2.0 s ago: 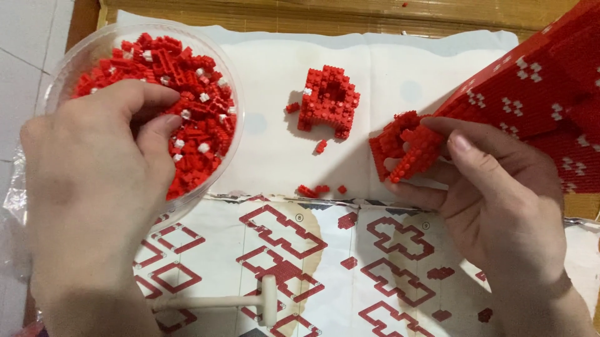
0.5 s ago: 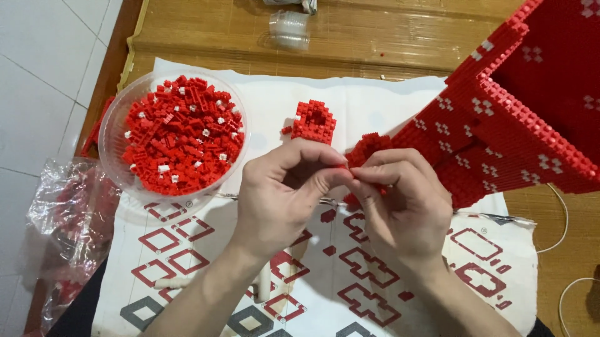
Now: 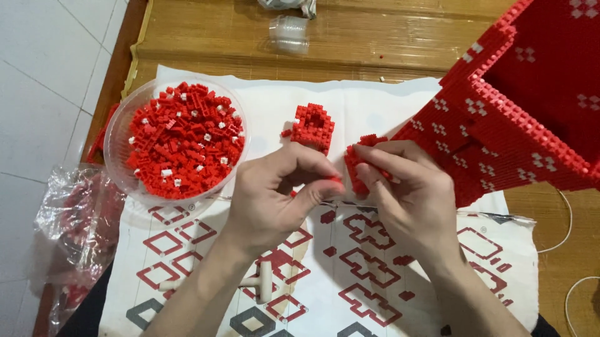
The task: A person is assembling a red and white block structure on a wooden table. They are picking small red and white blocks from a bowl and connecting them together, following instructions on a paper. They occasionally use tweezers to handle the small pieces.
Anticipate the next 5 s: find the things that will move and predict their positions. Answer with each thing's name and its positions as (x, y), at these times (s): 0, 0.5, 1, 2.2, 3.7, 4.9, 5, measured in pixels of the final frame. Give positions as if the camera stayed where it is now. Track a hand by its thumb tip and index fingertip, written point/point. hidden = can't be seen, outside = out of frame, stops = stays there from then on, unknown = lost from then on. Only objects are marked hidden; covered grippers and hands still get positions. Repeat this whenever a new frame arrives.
small flat red block assembly: (367, 170) (371, 184) (374, 191) (357, 187) (431, 171) (387, 182) (380, 179)
tiny red brick: (336, 180) (353, 187) (355, 190) (347, 175) hidden hidden hidden
left hand: (340, 188)/(336, 176) (353, 196)/(354, 167) (355, 199)/(358, 172) (347, 183)/(352, 171) (296, 186)/(326, 157) (347, 185)/(354, 168) (349, 184)/(354, 167)
right hand: (361, 169)/(354, 149) (377, 201)/(384, 171) (379, 210)/(397, 180) (365, 181)/(372, 164) (451, 160)/(434, 149) (415, 170)/(383, 166) (407, 172)/(377, 168)

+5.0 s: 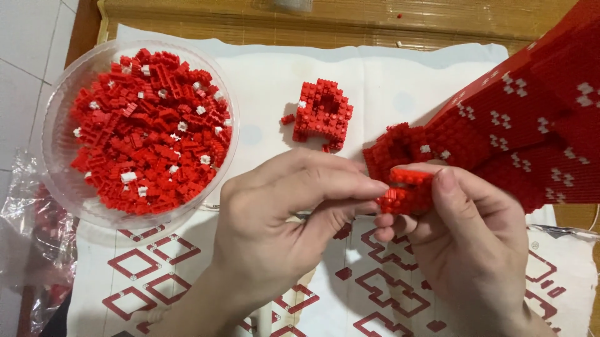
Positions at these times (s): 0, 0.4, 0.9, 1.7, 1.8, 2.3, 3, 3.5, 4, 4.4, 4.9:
small flat red block assembly: (410, 190) (402, 194) (410, 202) (398, 195) (393, 192) (403, 187) (421, 190) (407, 188) (395, 176) (386, 181) (368, 158)
tiny red brick: hidden hidden hidden (365, 192) (357, 187) (365, 186) (385, 199) (375, 192) (360, 177) hidden hidden
left hand: (369, 202)/(378, 182) (373, 199)/(380, 180) (369, 197)/(379, 197) (345, 198)/(352, 203) (362, 196)/(345, 198) (369, 192)/(377, 178) (362, 186)/(382, 174) (368, 200)/(375, 171) (350, 197)/(345, 188) (355, 184)/(359, 170) (341, 160)/(351, 154)
right hand: (444, 179)/(400, 168) (437, 184)/(390, 173) (389, 220)/(396, 195) (382, 198)/(379, 189) (379, 194)/(375, 188) (378, 188)/(386, 174) (411, 193)/(397, 189) (394, 199)/(389, 197) (377, 186)/(378, 161) (384, 178)/(382, 165) (364, 160)/(365, 145)

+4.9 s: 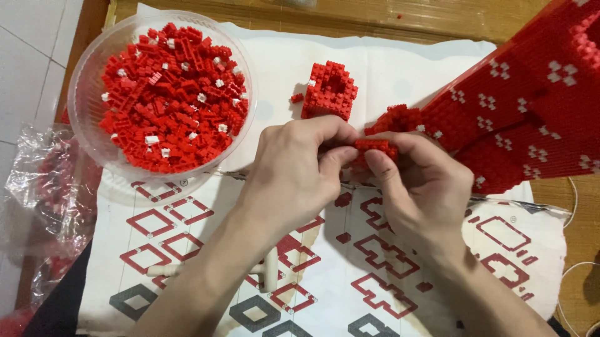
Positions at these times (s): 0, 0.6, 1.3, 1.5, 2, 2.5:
small flat red block assembly: (375, 151) (372, 153) (393, 138) (400, 143) (394, 140) (382, 142)
left hand: (350, 151)/(360, 146) (344, 158)/(353, 148) (362, 146)/(363, 142) (368, 158)/(378, 141) (364, 141)/(369, 130) (352, 148)/(358, 138)
right hand: (372, 152)/(372, 138) (368, 155)/(365, 143) (381, 144)/(382, 136) (389, 150)/(392, 128) (381, 142)/(379, 129) (362, 153)/(362, 127)

